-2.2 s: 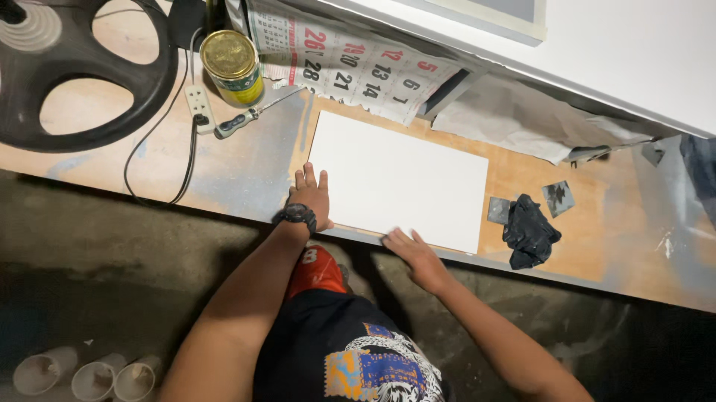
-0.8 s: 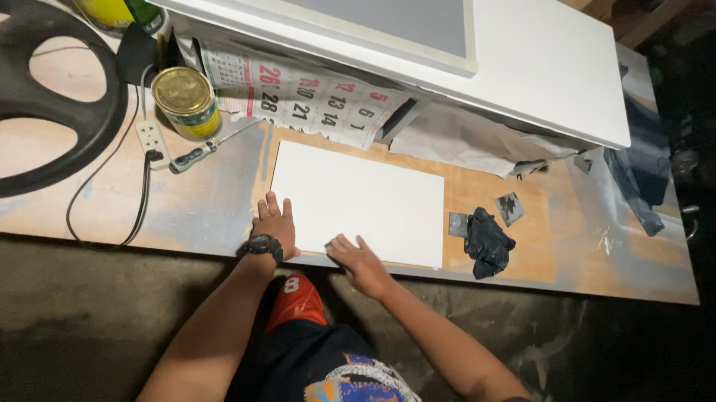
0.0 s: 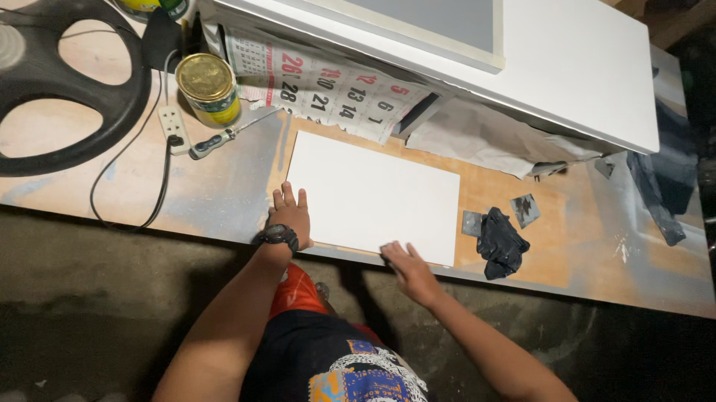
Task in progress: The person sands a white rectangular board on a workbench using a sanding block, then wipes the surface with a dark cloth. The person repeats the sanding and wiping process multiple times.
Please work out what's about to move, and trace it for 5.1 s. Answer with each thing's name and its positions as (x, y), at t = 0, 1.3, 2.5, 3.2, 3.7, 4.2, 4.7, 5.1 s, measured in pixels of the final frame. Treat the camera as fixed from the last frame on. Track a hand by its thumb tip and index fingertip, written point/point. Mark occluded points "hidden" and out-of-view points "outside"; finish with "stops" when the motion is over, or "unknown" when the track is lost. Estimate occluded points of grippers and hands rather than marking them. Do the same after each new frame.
small dark sanding block: (388, 254) (334, 229) (351, 250) (376, 255) (374, 259) (381, 252) (375, 251) (350, 248)
right hand: (390, 264)/(379, 247) (344, 248)/(327, 234) (370, 267)/(346, 252) (389, 271)/(370, 257) (390, 274)/(369, 263) (399, 269)/(377, 257) (396, 268)/(371, 254) (366, 271)/(344, 251)

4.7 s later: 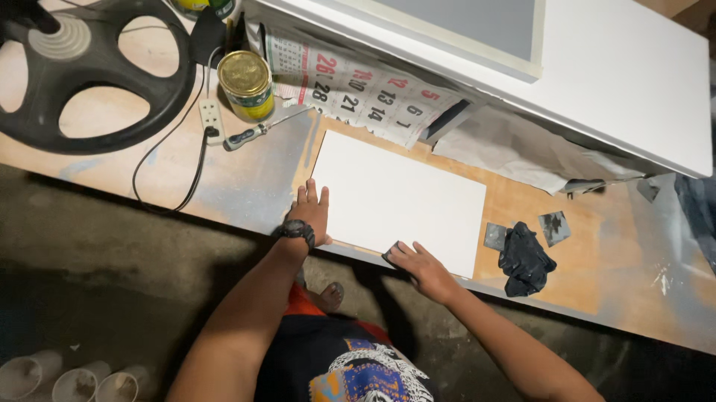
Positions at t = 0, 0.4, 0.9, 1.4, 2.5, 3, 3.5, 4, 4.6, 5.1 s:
small dark sanding block: (393, 254) (368, 248) (368, 239) (377, 227) (395, 271) (392, 288) (395, 283) (366, 269) (287, 258) (317, 258)
dark cloth: (525, 259) (525, 259) (525, 259) (525, 259) (525, 259) (522, 247) (515, 266) (460, 229) (336, 263) (408, 239)
left hand: (328, 241)/(324, 190) (328, 241)/(324, 190) (329, 242)/(324, 189) (329, 243)/(324, 190) (384, 282)/(386, 277) (383, 278)/(383, 276) (386, 275)/(389, 275) (359, 261)/(360, 256) (274, 256)/(273, 248) (306, 250)/(305, 243)
right hand: (412, 272)/(388, 256) (382, 273)/(362, 251) (365, 267)/(360, 243) (378, 248)/(369, 226) (404, 267)/(400, 257) (530, 249)/(545, 239) (527, 266)/(542, 265) (447, 234)/(467, 214) (339, 268)/(345, 241) (392, 228)/(407, 209)

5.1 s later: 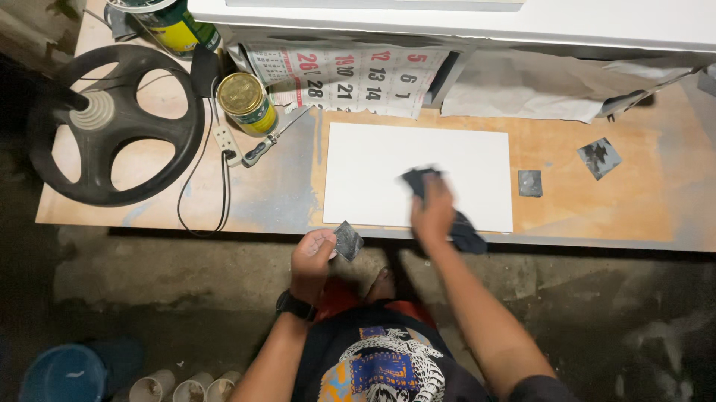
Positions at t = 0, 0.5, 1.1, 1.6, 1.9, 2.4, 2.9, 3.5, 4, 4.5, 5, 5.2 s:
small dark sanding block: (347, 241) (328, 239) (310, 228) (302, 240) (304, 239) (338, 239) (373, 237) (418, 227) (444, 218) (480, 183) (495, 175) (478, 166)
dark cloth: (436, 204) (427, 164) (373, 160) (324, 159) (341, 250) (401, 248) (482, 231) (581, 192) stops
left hand: (335, 235)/(333, 230) (311, 231)/(311, 227) (291, 221)/(298, 222) (285, 238)/(288, 237) (291, 234)/(294, 234) (328, 223)/(333, 221) (368, 202)/(376, 219) (412, 209)/(414, 215) (438, 220)/(430, 214) (463, 179)/(468, 178) (481, 174)/(485, 175) (464, 166)/(468, 168)
right hand: (416, 197)/(426, 175) (431, 156)/(446, 140) (378, 153)/(380, 137) (326, 170)/(314, 162) (324, 257)/(312, 245) (404, 237)/(389, 224) (506, 201)/(507, 207) (556, 204)/(561, 199) (450, 217)/(452, 213) (607, 174)/(605, 167) (598, 150)/(624, 141) (596, 153)/(623, 144)

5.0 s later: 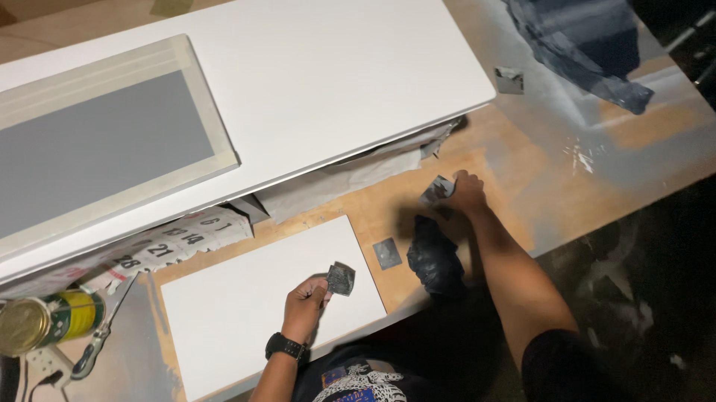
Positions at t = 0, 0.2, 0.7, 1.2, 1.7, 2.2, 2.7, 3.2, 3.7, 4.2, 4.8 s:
white rectangular board: (271, 307) (271, 307) (271, 307) (271, 307) (300, 290) (308, 283) stops
small dark sanding block: (340, 278) (321, 276) (265, 309) (220, 346) (261, 348) outside outside outside outside outside outside
stained square metal scraper: (439, 191) (437, 191) (420, 193) (214, 277) (158, 289) (133, 342) (131, 401) (108, 396) outside (137, 307) (127, 384)
left hand: (326, 284)/(331, 282) (306, 283)/(312, 282) (247, 321)/(254, 317) (203, 361)/(206, 354) (245, 350)/(252, 343) outside outside outside outside outside outside
right hand: (434, 198)/(454, 178) (432, 202)/(453, 182) (421, 196)/(425, 189) (220, 279)/(212, 266) (169, 294)/(162, 288) (147, 347)/(144, 345) outside outside/(91, 396) outside (137, 320)/(130, 313) (136, 396)/(111, 400)

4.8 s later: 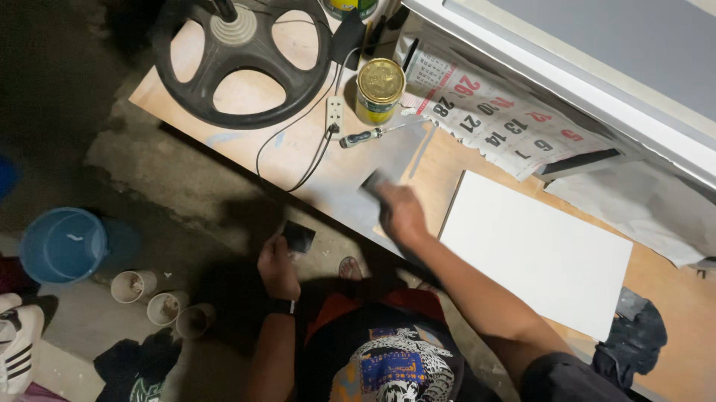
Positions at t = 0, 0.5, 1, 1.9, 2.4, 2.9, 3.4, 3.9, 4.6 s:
white rectangular board: (535, 254) (535, 254) (535, 254) (535, 254) (532, 250) (502, 227) stops
small dark sanding block: (298, 237) (313, 239) (323, 288) (434, 278) (441, 267) (414, 250) (364, 251) (346, 252) (389, 266)
stained square metal scraper: (376, 185) (350, 262) (391, 254) (582, 339) (599, 318) (600, 334) (433, 292) (423, 274) (518, 304)
left hand: (280, 239)/(282, 235) (298, 237)/(299, 235) (307, 281)/(302, 276) (428, 270)/(431, 263) (431, 257)/(436, 252) (403, 243)/(406, 229) (351, 244)/(357, 241) (333, 246)/(338, 241) (386, 253)/(393, 249)
right hand: (384, 200)/(372, 186) (362, 274)/(349, 254) (397, 273)/(389, 252) (595, 344)/(594, 343) (615, 320)/(619, 324) (606, 342)/(608, 341) (441, 308)/(442, 295) (428, 294)/(426, 278) (530, 314)/(535, 313)

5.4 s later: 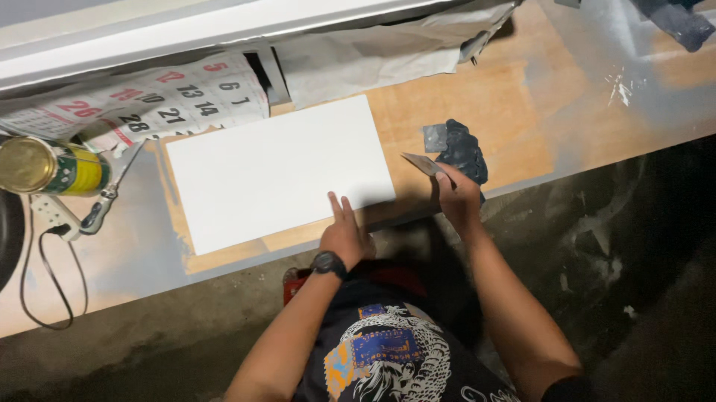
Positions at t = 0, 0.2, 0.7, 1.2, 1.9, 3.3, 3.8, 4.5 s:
white rectangular board: (280, 174) (279, 175) (279, 175) (270, 185) (271, 184) (271, 184) (263, 187) (286, 204)
small dark sanding block: (288, 269) (305, 263) (347, 248) (351, 260) (338, 273) (311, 258) (243, 259) hidden
stained square metal scraper: (424, 165) (441, 172) (389, 179) (399, 162) (431, 222) (497, 143) stops
left hand: (363, 239)/(343, 198) (414, 257)/(396, 263) (355, 225)/(353, 232) (357, 235)/(360, 240) (343, 245)/(344, 247) (316, 233)/(315, 231) (225, 238)/(202, 234) (234, 277)/(210, 261)
right hand: (441, 172)/(436, 164) (458, 185)/(451, 180) (408, 177)/(416, 177) (414, 159)/(409, 163) (443, 211)/(434, 206) (506, 154)/(527, 149) (355, 185)/(365, 170) (371, 186)/(383, 172)

